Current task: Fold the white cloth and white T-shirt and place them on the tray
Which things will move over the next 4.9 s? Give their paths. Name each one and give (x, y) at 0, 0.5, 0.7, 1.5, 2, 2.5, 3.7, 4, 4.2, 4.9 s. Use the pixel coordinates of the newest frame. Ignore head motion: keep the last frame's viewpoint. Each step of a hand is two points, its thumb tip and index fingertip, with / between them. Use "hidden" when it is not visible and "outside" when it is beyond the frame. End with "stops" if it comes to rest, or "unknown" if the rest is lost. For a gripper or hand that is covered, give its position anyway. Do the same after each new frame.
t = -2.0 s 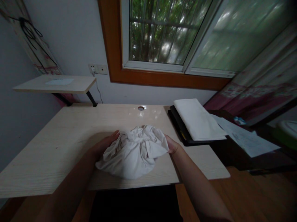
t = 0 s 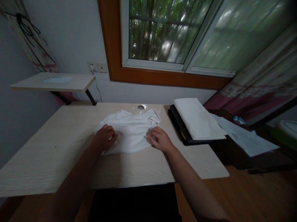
white T-shirt: (129, 132) (130, 125) (132, 123) (133, 128) (131, 127) (133, 128) (132, 132) (134, 133) (137, 137) (135, 160)
left hand: (117, 135)/(115, 138) (123, 145)/(126, 138) (122, 143)/(126, 134) (108, 126)/(109, 124) (122, 139)/(125, 134) (114, 129)/(116, 129) (112, 126)/(111, 127) (116, 128)/(115, 129) (119, 135)/(118, 136) (122, 137)/(123, 131)
right hand: (148, 137)/(149, 138) (149, 134)/(146, 130) (154, 131)/(151, 128) (154, 131)/(152, 132) (146, 135)/(144, 134) (156, 130)/(151, 129) (155, 120)/(150, 120) (161, 118)/(157, 119) (167, 120)/(165, 123) (150, 140)/(148, 140)

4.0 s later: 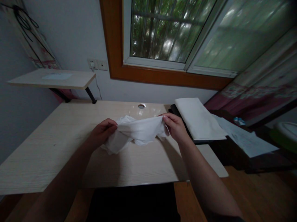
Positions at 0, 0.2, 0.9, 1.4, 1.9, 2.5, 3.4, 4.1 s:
white T-shirt: (135, 132) (138, 136) (135, 159) (128, 160) (128, 159) (130, 153) (128, 154) (126, 155)
left hand: (117, 127)/(116, 128) (120, 134)/(119, 135) (122, 136)/(123, 130) (106, 126)/(107, 126) (108, 120)/(107, 120) (114, 117)/(117, 114) (117, 127)/(117, 122) (114, 129)/(114, 123)
right hand: (162, 117)/(159, 119) (169, 120)/(167, 123) (150, 139)/(149, 140) (151, 135)/(149, 134) (156, 125)/(155, 121) (159, 115)/(154, 111) (168, 131)/(166, 125) (137, 126)/(138, 119)

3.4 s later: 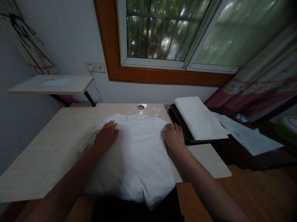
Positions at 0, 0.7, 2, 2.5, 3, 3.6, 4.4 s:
white T-shirt: (129, 157) (127, 157) (124, 157) (123, 157) (124, 157) stops
left hand: (117, 130)/(117, 124) (114, 132)/(114, 125) (94, 126)/(93, 123) (77, 134)/(76, 133) (88, 123)/(88, 123) (109, 121)/(113, 119) (112, 116)/(113, 115)
right hand: (169, 132)/(166, 126) (137, 128)/(138, 121) (147, 129)/(148, 123) (147, 128)/(147, 123) (147, 128)/(147, 123) (147, 127)/(146, 123) (140, 118)/(139, 114)

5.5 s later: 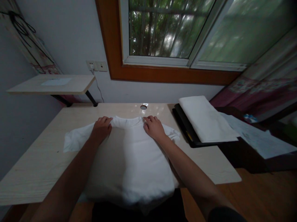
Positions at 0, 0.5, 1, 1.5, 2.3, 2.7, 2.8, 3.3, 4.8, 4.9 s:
white T-shirt: (126, 159) (126, 159) (125, 159) (123, 158) (120, 161) stops
left hand: (110, 125)/(113, 120) (111, 126)/(116, 120) (113, 127)/(114, 119) (109, 129)/(109, 120) (103, 128)/(104, 126) (103, 128)/(106, 125) stops
right hand: (146, 124)/(143, 119) (143, 125)/(140, 122) (141, 125)/(139, 119) (144, 126)/(140, 122) (161, 130)/(158, 125) (165, 129)/(161, 124) (166, 129)/(161, 124) (166, 127)/(165, 125) (154, 135)/(151, 129) (154, 135)/(151, 128)

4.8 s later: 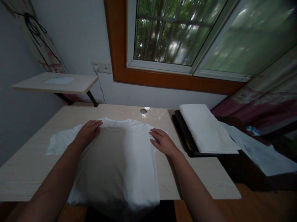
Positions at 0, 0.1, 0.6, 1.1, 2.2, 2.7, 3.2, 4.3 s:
white T-shirt: (116, 163) (116, 163) (116, 163) (116, 163) (110, 162) stops
left hand: (100, 128)/(103, 123) (100, 128)/(104, 124) (100, 128)/(104, 123) (99, 128)/(104, 123) (122, 126)/(122, 120) (121, 124)/(121, 118) (121, 124)/(121, 117) (126, 124)/(128, 120)
right hand: (152, 140)/(149, 133) (152, 140)/(149, 133) (153, 139)/(150, 132) (157, 138)/(152, 132) (164, 133)/(161, 130) (160, 135)/(160, 129) (156, 137)/(158, 126) (162, 134)/(159, 131)

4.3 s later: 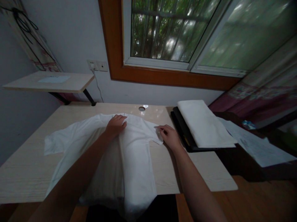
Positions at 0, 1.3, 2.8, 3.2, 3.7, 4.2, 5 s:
white T-shirt: (108, 160) (108, 160) (121, 159) stops
left hand: (125, 123)/(127, 118) (131, 125)/(133, 119) (111, 126)/(111, 119) (114, 122)/(113, 116) (112, 121)/(111, 115) (109, 121)/(108, 115) (108, 120)/(107, 113)
right hand: (161, 131)/(157, 128) (166, 129)/(164, 125) (150, 130)/(152, 122) (133, 127)/(136, 119) (145, 124)/(148, 117) (152, 124)/(154, 118) (153, 127)/(154, 121)

